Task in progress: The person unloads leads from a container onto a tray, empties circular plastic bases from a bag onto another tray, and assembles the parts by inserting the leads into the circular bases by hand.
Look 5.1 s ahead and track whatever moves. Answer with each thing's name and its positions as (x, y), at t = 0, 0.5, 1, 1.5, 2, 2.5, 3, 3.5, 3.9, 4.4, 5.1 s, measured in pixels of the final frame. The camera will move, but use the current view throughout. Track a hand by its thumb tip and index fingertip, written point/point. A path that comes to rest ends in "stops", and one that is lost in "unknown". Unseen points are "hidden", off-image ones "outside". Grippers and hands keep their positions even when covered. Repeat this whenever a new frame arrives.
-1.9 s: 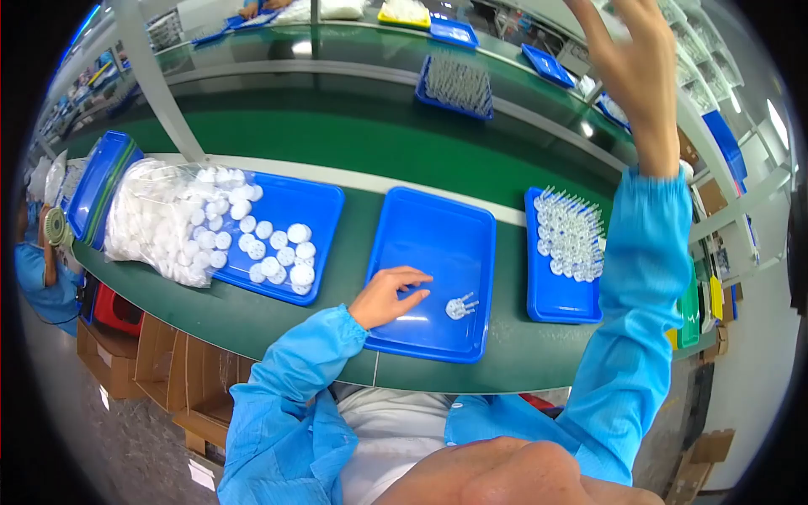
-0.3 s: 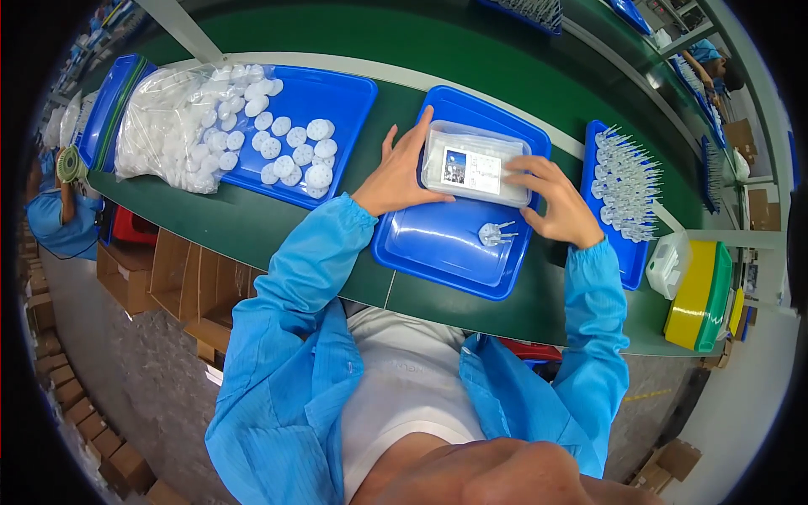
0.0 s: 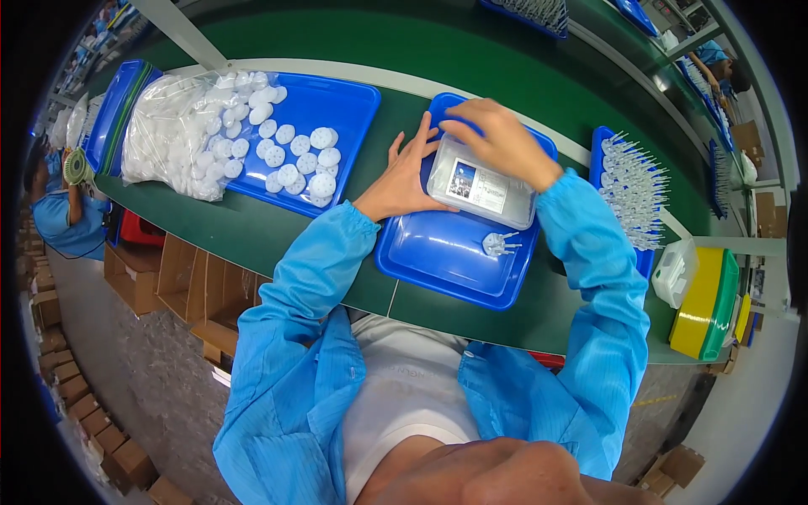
clear lid with label: (484, 179) (480, 188) (569, 179) (588, 189) (535, 148) (153, 240) (232, 289) hidden hidden hidden hidden
thin white liner sheet: hidden hidden (487, 180) (485, 174) (493, 139) (154, 267) (231, 289) hidden hidden hidden hidden
white round base with leads: (497, 245) (497, 245) (497, 245) (497, 245) (497, 245) (497, 245) (497, 245) (497, 245) (501, 246) (463, 232) (439, 219)
left hand: (452, 214)/(425, 115) (452, 210)/(437, 131) (451, 211)/(459, 145) (451, 186)/(458, 178) (494, 117)/(504, 106) (157, 282)/(143, 275) (239, 294)/(219, 295) (312, 239)/(315, 230) (462, 259)/(476, 232) (446, 240)/(462, 212) (424, 225)/(439, 200)
right hand: (453, 136)/(448, 124) (429, 120)/(441, 137) (627, 93)/(608, 141) (675, 115)/(650, 161) (511, 31)/(521, 76) (631, 221)/(604, 179) (604, 209)/(588, 200) (493, 266)/(521, 235) (487, 258)/(517, 234) (465, 248)/(476, 218) (477, 176)/(489, 169)

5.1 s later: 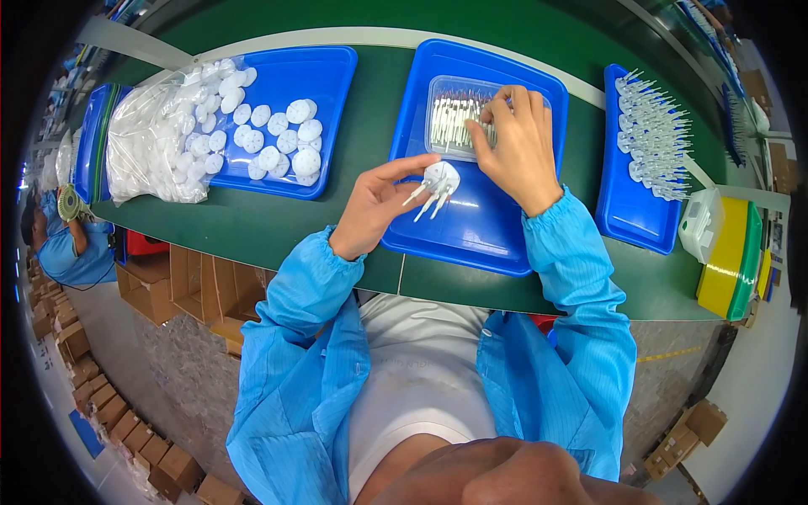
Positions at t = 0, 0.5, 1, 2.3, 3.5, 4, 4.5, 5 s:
clear plastic container: (477, 119) (477, 119) (477, 119) (477, 119) (477, 119) (477, 119) (490, 138) (500, 156)
white round base with leads: (439, 181) (461, 174) (465, 172) (475, 179) (486, 197) (630, 169) hidden hidden
single white lead: hidden (496, 116) (488, 179) (488, 180) (500, 208) hidden hidden hidden
bunch of white leads: (462, 120) (462, 120) (462, 120) (462, 120) (462, 120) (462, 120) (489, 138) (501, 157)
left hand: (423, 190)/(437, 159) (444, 182)/(458, 154) (449, 183)/(459, 153) (453, 192)/(465, 176) (469, 218)/(486, 203) (435, 140)/(442, 112) (433, 140)/(435, 127) (489, 182)/(504, 150)
right hand: (478, 127)/(491, 117) (495, 119)/(503, 115) (499, 190)/(498, 176) (498, 191)/(501, 180) (498, 214)/(505, 200) (638, 175)/(635, 169) (544, 217)/(548, 194) (510, 233)/(517, 223)

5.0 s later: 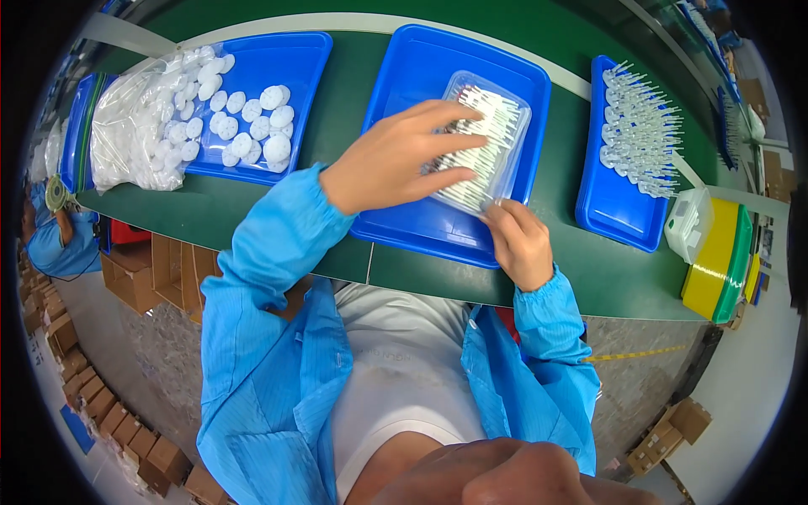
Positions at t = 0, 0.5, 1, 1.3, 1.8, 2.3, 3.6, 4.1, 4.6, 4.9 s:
clear plastic container: (477, 144) (496, 141) (496, 132) (492, 146) (481, 146) (481, 154) (476, 164) stops
bunch of white leads: (477, 145) (498, 142) (496, 126) (494, 128) (486, 113) (490, 88) (490, 103) stops
left hand: (462, 170)/(479, 137) (543, 106)/(532, 125) (506, 123)/(533, 107) (494, 132)/(529, 116) (480, 125)/(525, 113) (467, 143)/(467, 131) (461, 133)/(511, 117) (467, 132)/(512, 115) (481, 129)/(514, 113) (477, 132)/(515, 116)
right hand: (485, 224)/(492, 214) (542, 139)/(553, 137) (533, 121)/(540, 112) (526, 143)/(531, 141) (516, 170)/(515, 162) (518, 171)/(514, 161) (510, 189)/(512, 184) (520, 178)/(519, 185) (524, 176)/(519, 185) (517, 185)/(515, 183)

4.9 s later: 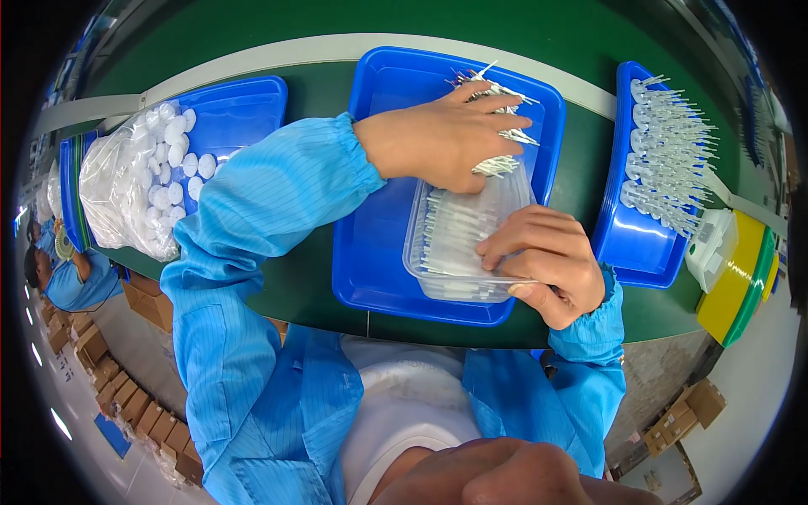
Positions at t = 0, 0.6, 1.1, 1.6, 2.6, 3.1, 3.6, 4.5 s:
clear plastic container: (468, 235) (465, 239) (453, 256) (453, 268) (462, 268) (460, 249) (489, 228) (455, 283)
thin white liner sheet: (461, 232) (458, 235) (450, 251) (447, 276) (461, 269) (256, 235) (250, 303) hidden
bunch of white leads: (495, 126) (493, 122) (488, 121) (468, 125) stops
bunch of white leads: hidden hidden hidden hidden hidden (449, 239) (479, 222) (454, 278)
left hand: (473, 171)/(520, 147) (463, 162)/(522, 148) (475, 148)/(533, 132) (458, 280)/(481, 242) (486, 258)/(479, 251) (205, 259)/(217, 219) (237, 312)/(234, 305) (355, 286)/(361, 247)
right hand: (502, 294)/(506, 274) (501, 300)/(506, 280) (460, 338)/(464, 320) (485, 269)/(498, 242) (544, 242)/(527, 221) (538, 221)/(528, 198) (564, 217)/(548, 189) (524, 274)/(517, 248)

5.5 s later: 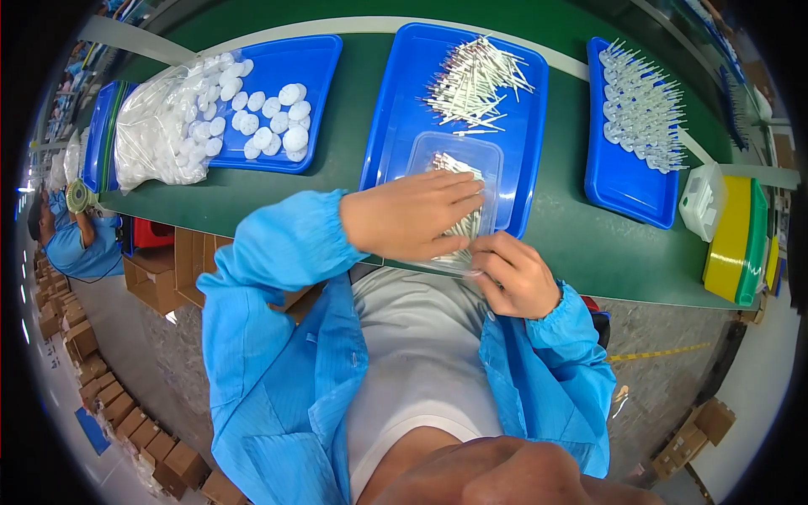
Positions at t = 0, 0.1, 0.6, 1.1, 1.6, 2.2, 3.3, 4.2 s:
clear plastic container: (449, 202) (452, 198) (475, 150) (486, 74) (493, 85) (494, 159) (714, 209) hidden
bunch of white leads: (457, 196) (456, 214) (468, 148) hidden hidden (493, 130) (493, 130) hidden
plastic bag of white round bases: (169, 126) (169, 126) (169, 126) (169, 126) (169, 126) (169, 126) (169, 126) (154, 146)
left hand: (463, 237)/(483, 195) (474, 227)/(483, 187) (492, 138)/(490, 155) (457, 80)/(468, 81) (466, 198)/(487, 172) (430, 154)/(450, 140) (356, 156)/(361, 137) (184, 163)/(194, 158)
right hand: (474, 273)/(478, 265) (486, 264)/(494, 252) (478, 190)/(510, 118) (505, 58)/(521, 32) (525, 31)/(516, 47) (545, 231)/(561, 215) (718, 226)/(724, 215) (208, 142)/(218, 110)

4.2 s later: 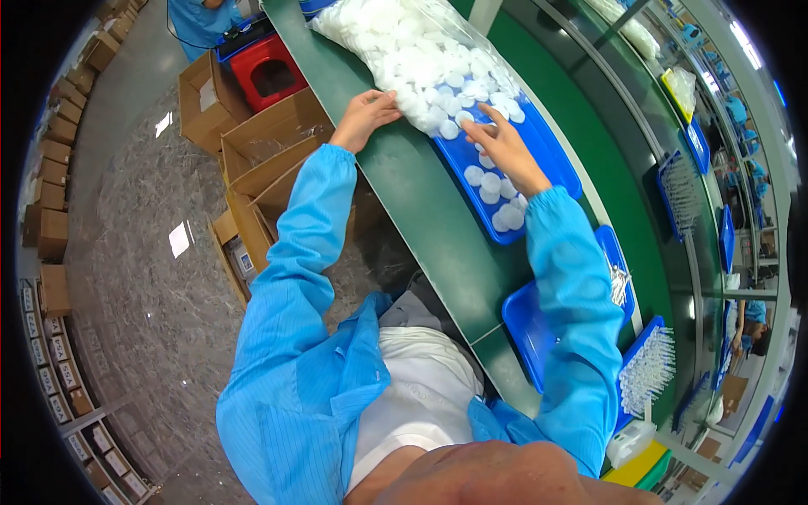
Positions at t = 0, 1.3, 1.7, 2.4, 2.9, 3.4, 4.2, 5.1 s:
plastic bag of white round bases: (417, 57) (404, 50) (398, 35) (424, 18) (417, 30) (406, 54) (424, 53) (427, 68)
left hand: (396, 93)/(399, 97) (326, 20)/(322, 30) (327, 7)/(318, 7) outside outside (344, 42)/(344, 45) (345, 22)/(371, 29) (417, 139)/(389, 125)
right hand: (462, 130)/(476, 113) outside/(420, 2) outside outside outside (430, 5)/(433, 24) (459, 0)/(448, 34) (522, 95)/(517, 89)

